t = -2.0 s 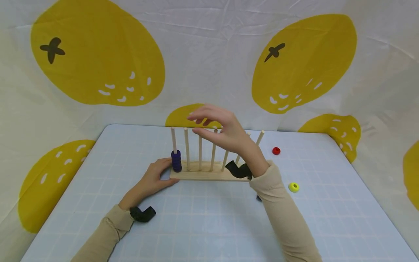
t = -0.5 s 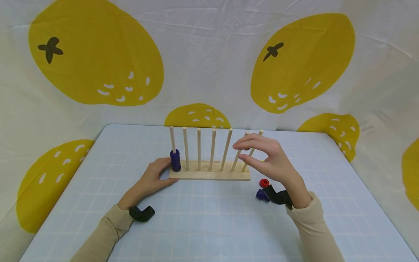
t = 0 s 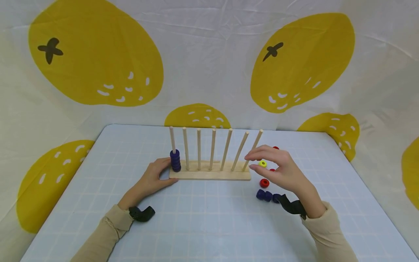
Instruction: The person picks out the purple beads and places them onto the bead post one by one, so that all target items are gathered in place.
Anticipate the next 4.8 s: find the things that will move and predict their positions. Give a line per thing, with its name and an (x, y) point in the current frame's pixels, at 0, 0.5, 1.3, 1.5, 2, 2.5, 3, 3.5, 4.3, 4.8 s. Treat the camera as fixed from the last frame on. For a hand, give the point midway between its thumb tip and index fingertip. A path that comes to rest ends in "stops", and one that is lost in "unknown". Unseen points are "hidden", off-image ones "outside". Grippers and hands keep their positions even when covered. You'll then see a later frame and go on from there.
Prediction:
purple bead: (261, 194) (261, 194) (260, 195) (260, 195) (259, 193) (252, 186) (248, 178) (243, 169) (232, 149) (219, 134)
right hand: (249, 166) (252, 181) (257, 198) (257, 199) (256, 198) (251, 192) (246, 185) (242, 177) (233, 157) (220, 140)

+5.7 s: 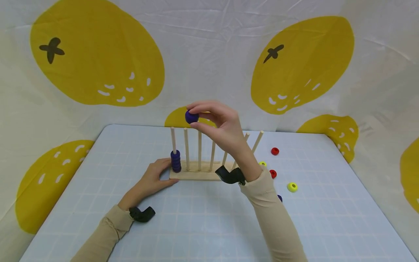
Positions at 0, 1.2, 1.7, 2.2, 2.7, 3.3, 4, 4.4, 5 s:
purple bead: (192, 116) (172, 125) (173, 131) (175, 149) stops
right hand: (191, 119) (169, 126) (169, 132) (169, 131) (171, 129) (186, 130) (220, 143) (242, 151) (263, 166)

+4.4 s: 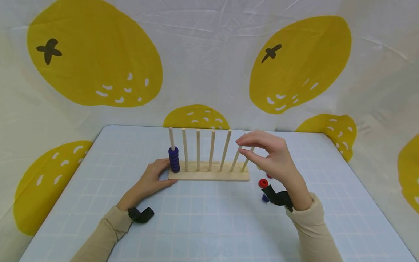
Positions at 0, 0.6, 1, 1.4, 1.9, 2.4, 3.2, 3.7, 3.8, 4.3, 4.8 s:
purple bead: (265, 198) (265, 198) (265, 198) (265, 198) (265, 197) (265, 196) (260, 192) (255, 183) (254, 181) (250, 172) (248, 164)
right hand: (240, 151) (261, 166) (264, 178) (265, 192) (264, 199) (263, 200) (257, 195) (254, 186) (253, 185) (250, 175) (249, 167)

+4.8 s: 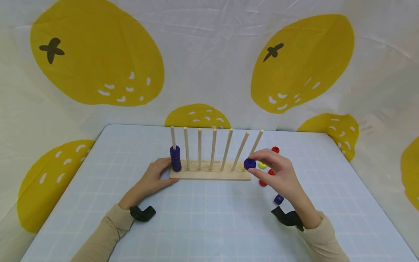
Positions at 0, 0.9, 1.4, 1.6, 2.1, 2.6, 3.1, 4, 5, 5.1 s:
purple bead: (249, 164) (235, 144) (222, 130) (216, 125) (197, 112) (181, 112) (173, 122) (172, 135) (174, 144) (174, 144)
right hand: (251, 167) (236, 146) (223, 133) (216, 127) (197, 113) (180, 114) (171, 122) (169, 133) (175, 120) (177, 119)

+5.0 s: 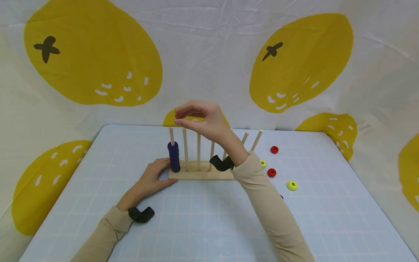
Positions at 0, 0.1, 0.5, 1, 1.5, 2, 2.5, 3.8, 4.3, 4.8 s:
purple bead: (282, 196) (282, 196) (282, 196) (282, 196) (282, 196) (282, 196) (282, 196) hidden (275, 197) (272, 189)
right hand: (174, 120) (176, 119) (188, 121) (212, 133) (242, 143) (270, 158) (277, 175) unknown

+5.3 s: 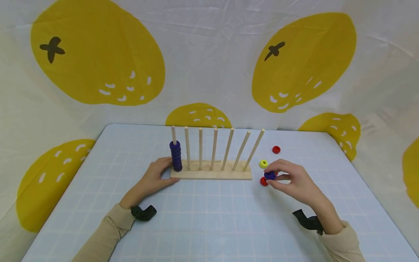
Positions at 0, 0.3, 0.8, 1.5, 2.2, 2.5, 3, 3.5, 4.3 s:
purple bead: (270, 175) (268, 169) (263, 161) (249, 147) (228, 132) (214, 125) (196, 116) (182, 115) (173, 131)
right hand: (267, 180) (267, 175) (263, 168) (248, 153) (227, 138) (214, 131) (195, 119) (178, 116) (169, 132)

